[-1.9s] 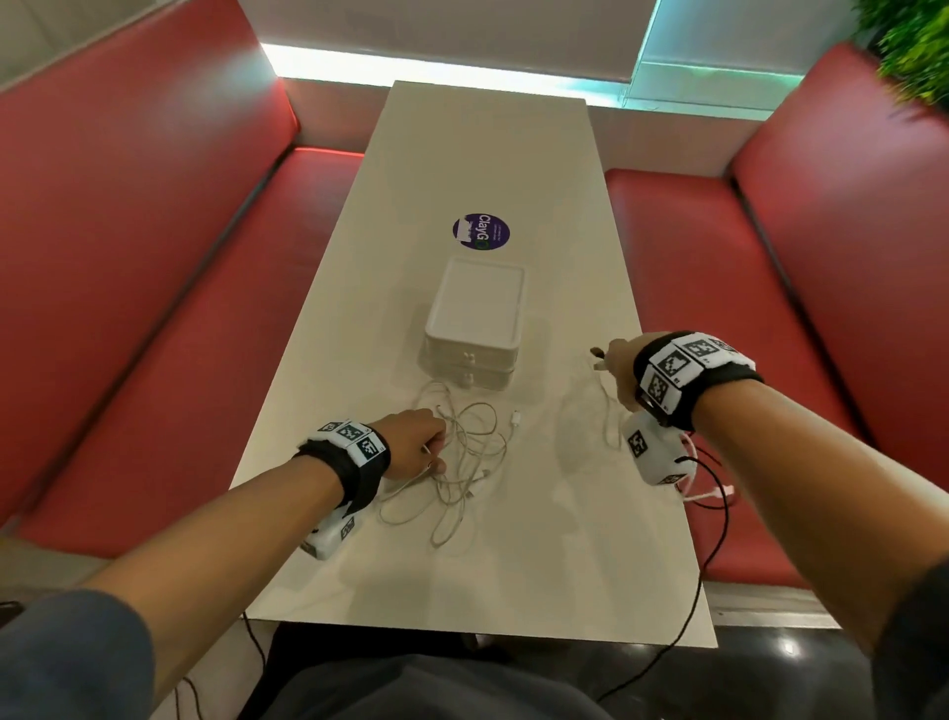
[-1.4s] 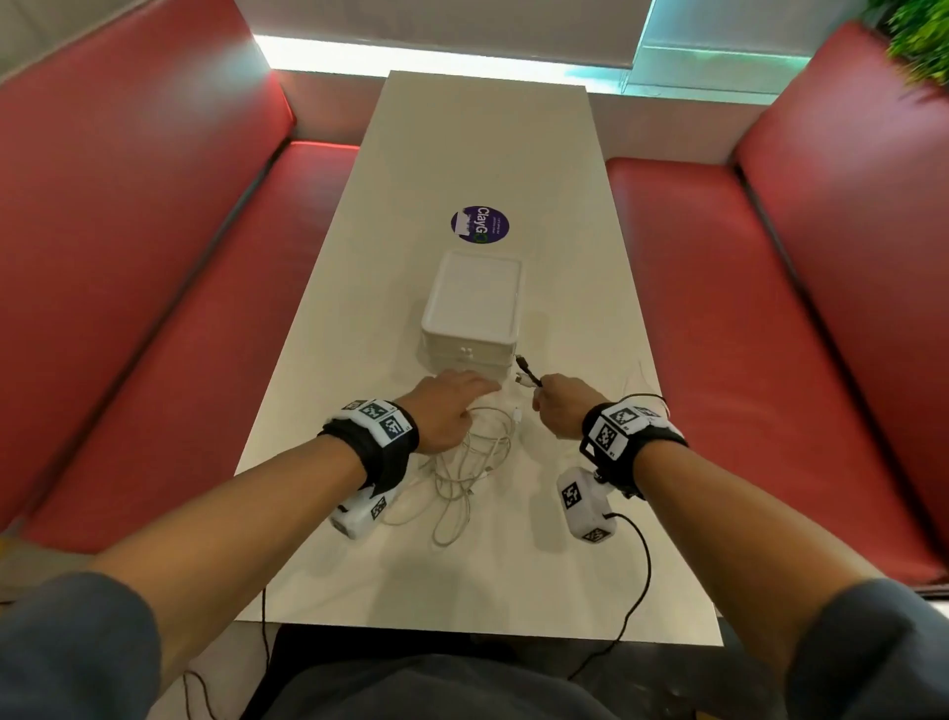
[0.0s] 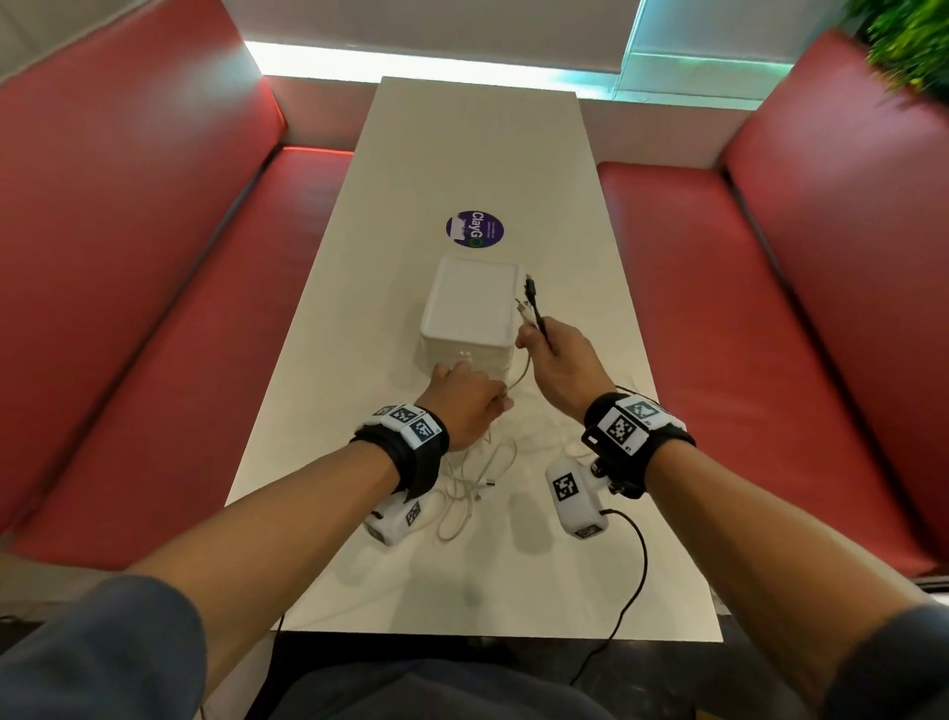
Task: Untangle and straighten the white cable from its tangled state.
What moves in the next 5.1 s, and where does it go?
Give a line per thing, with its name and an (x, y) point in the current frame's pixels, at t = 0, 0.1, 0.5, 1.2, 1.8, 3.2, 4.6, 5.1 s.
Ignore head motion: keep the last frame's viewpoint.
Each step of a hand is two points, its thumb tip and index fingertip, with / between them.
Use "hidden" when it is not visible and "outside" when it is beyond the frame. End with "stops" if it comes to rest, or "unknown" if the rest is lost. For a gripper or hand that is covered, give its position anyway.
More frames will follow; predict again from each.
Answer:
bunch of white and black cables: (492, 434) (491, 434) (481, 432) (472, 439) (470, 445) (478, 429) (494, 426) (496, 425)
left hand: (508, 398)/(491, 414) (504, 387)/(488, 412) (482, 400)/(465, 425) (472, 398)/(466, 412) (442, 401)/(442, 422) (430, 425)/(442, 423) (494, 379)/(494, 395) (497, 386)/(492, 391)
right hand: (528, 325)/(522, 348) (520, 325)/(514, 351) (514, 336)/(510, 356) (483, 363)/(493, 381) (522, 314)/(526, 341) (532, 287)/(546, 317) (489, 343)/(500, 367) (490, 358)/(499, 374)

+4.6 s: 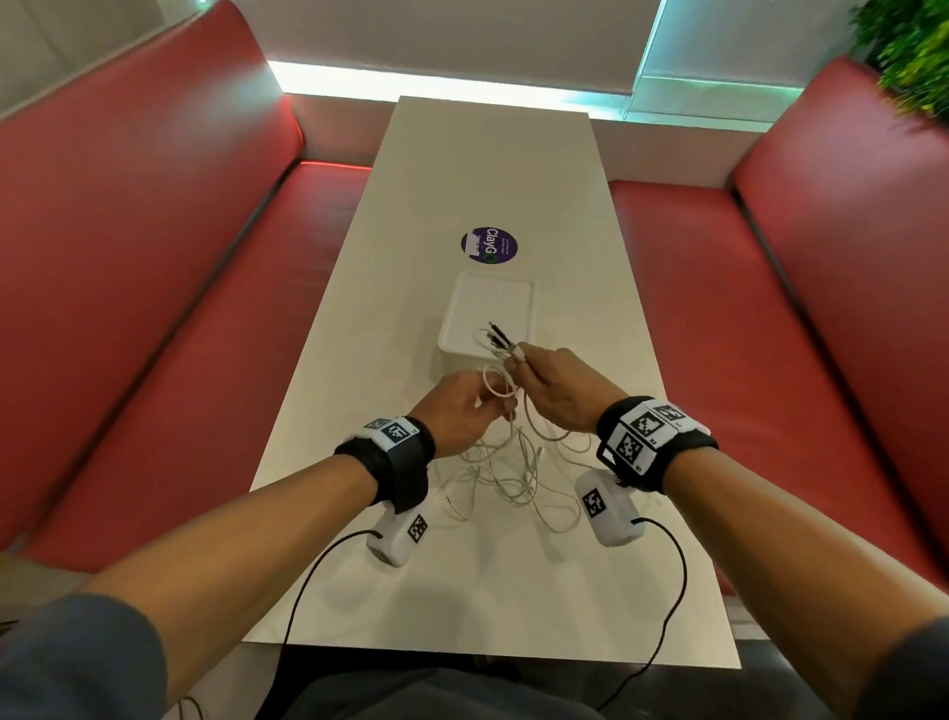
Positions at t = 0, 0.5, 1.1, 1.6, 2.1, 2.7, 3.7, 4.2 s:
bunch of white and black cables: (512, 442) (512, 442) (511, 459) (502, 474) (513, 467) (512, 462) (533, 434) (511, 431)
left hand: (511, 396)/(511, 411) (514, 402)/(510, 407) (466, 445)/(457, 458) (450, 443)/(447, 454) (493, 421)/(504, 419) (490, 405)/(484, 417) (493, 465)/(492, 489) (489, 426)/(490, 450)
right hand: (508, 360)/(518, 384) (509, 375)/(517, 391) (581, 260)/(570, 295) (639, 394)/(658, 388) (579, 395)/(573, 412) (554, 405)/(541, 424) (603, 322)/(595, 327) (514, 403)/(525, 429)

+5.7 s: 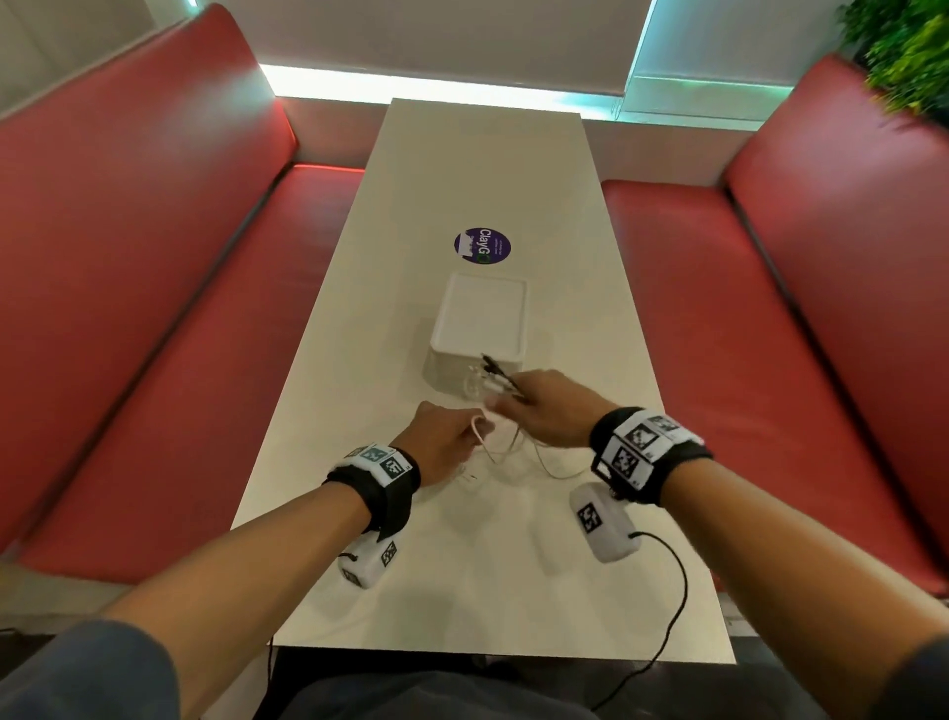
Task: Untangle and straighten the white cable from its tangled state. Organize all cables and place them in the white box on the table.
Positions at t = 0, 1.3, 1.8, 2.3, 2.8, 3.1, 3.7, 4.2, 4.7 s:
bunch of white and black cables: (512, 438) (558, 480) (535, 472) (519, 473) (517, 461) (511, 449) (544, 409) (543, 412) (552, 441)
left hand: (475, 430)/(476, 453) (425, 415)/(448, 409) (399, 416)/(404, 417) (412, 500)/(402, 478) (489, 398)/(473, 420) (478, 369)/(482, 386) (440, 440)/(438, 462) (524, 508)/(513, 516) (445, 413)/(472, 423)
right hand: (487, 399)/(511, 416) (549, 437)/(585, 438) (519, 398)/(513, 418) (511, 411)/(505, 429) (488, 402)/(483, 397) (494, 389)/(495, 404) (567, 286)/(565, 320) (547, 232)/(552, 270) (505, 340)/(515, 370)

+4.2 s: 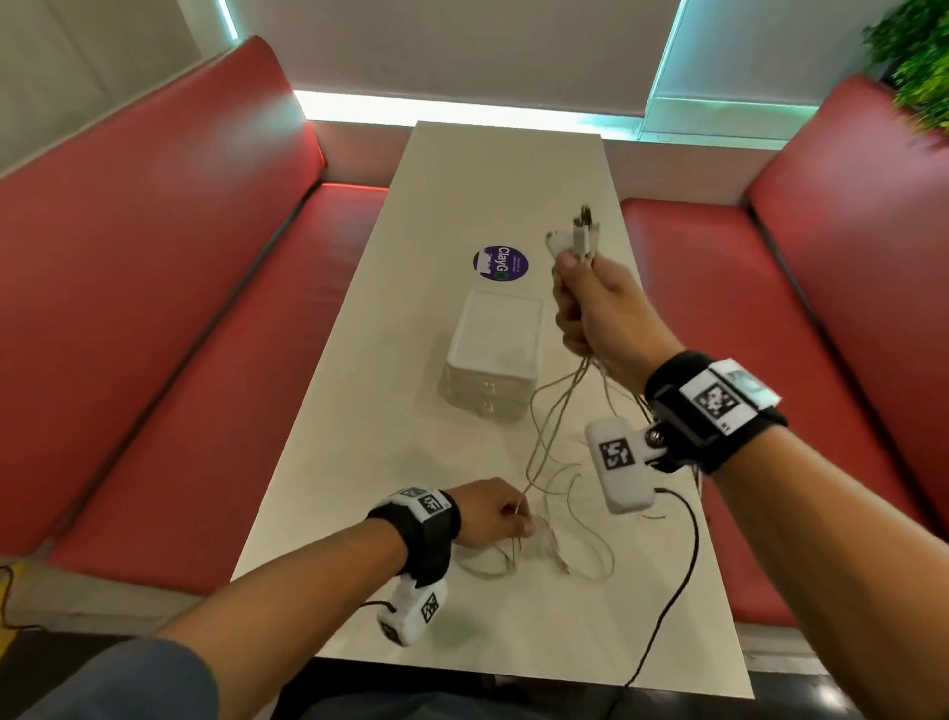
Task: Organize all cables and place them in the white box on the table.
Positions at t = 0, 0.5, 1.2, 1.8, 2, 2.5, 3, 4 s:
bunch of white and black cables: (555, 430) (563, 460) (531, 466) (520, 463) (525, 461) (513, 432) (449, 357) (450, 417)
left hand: (536, 526)/(524, 534) (458, 428)/(485, 439) (496, 341)/(483, 367) (475, 336)/(465, 361) (461, 320)/(451, 345) (480, 302)/(503, 336) (251, 204)/(268, 223) (360, 236)/(372, 260)
right hand: (560, 255)/(565, 292) (518, 359)/(528, 388) (477, 383)/(484, 411) (469, 368)/(474, 391) (477, 375)/(487, 399) (477, 339)/(473, 369) (556, 448)/(582, 457) (516, 404)/(520, 380)

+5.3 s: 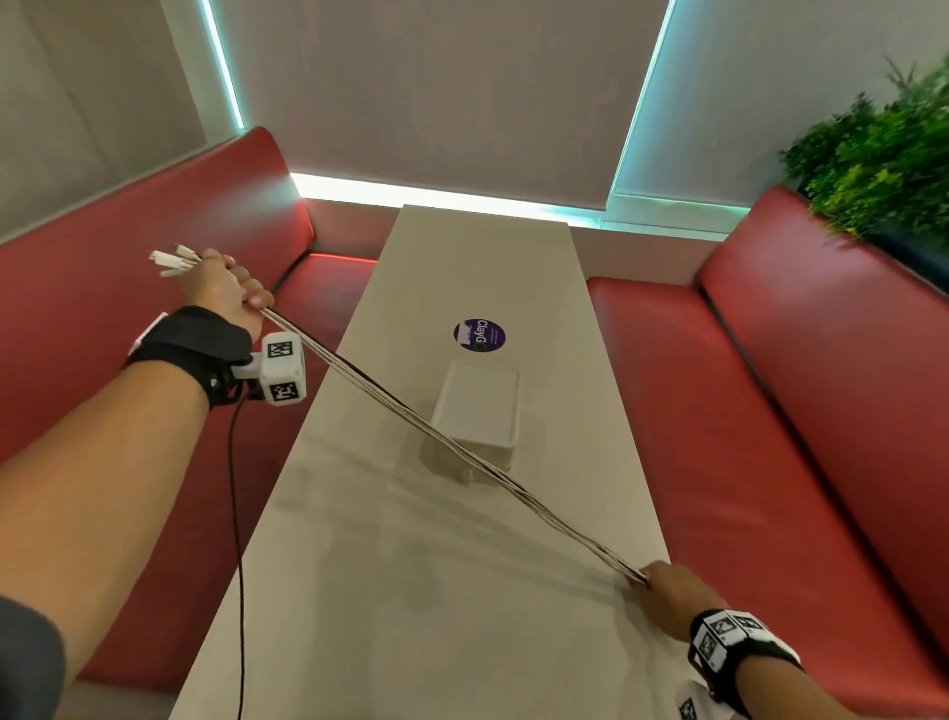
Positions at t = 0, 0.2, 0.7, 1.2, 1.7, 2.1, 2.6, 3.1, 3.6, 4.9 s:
bunch of white and black cables: (452, 445) (461, 446) (461, 467) (439, 484) (389, 459) (389, 466) (404, 464) (431, 428) (428, 406) (401, 469)
left hand: (222, 265)/(228, 263) (223, 271)/(229, 263) (260, 264)/(273, 280) (378, 327)/(387, 349) (339, 354)/(335, 383) (385, 419)/(403, 472) (418, 419)/(433, 459) (436, 423)/(424, 453) (388, 385)/(386, 416) (390, 378)/(376, 417)
right hand: (618, 580)/(645, 602) (641, 581)/(660, 604) (621, 599)/(659, 593) (452, 449)/(458, 419) (395, 467)/(410, 494) (407, 436)/(414, 469) (424, 425)/(428, 447) (433, 422)/(445, 445) (451, 438)/(457, 468) (452, 459)/(461, 486)

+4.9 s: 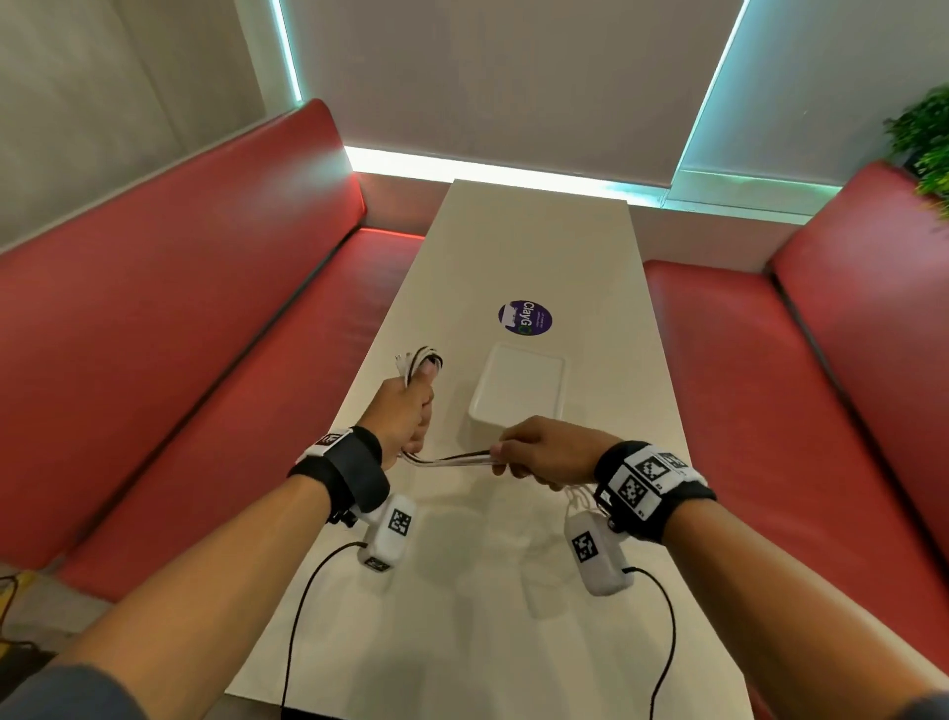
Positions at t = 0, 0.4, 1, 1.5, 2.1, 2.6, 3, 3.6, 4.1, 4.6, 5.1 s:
bunch of white and black cables: (437, 453) (474, 437) (481, 431) (471, 417) (463, 411) (449, 410) (482, 430) (481, 418) (509, 445) (535, 490) (513, 456)
left hand: (431, 359)/(415, 399) (499, 404)/(490, 451) (490, 423)/(489, 464) (478, 377)/(471, 428) (481, 380)/(483, 412) (479, 370)/(454, 396) (506, 470)/(503, 454) (505, 414)/(507, 420) (520, 475)/(517, 467) (506, 486)/(505, 476) (493, 451)/(493, 445)
right hand: (490, 447)/(497, 476) (494, 399)/(503, 393) (504, 419)/(504, 408) (478, 418)/(479, 449) (466, 447)/(468, 458) (479, 460)/(486, 470) (488, 451)/(489, 440) (528, 411)/(524, 438) (543, 468)/(517, 464) (492, 508)/(494, 433) (517, 471)/(518, 472)

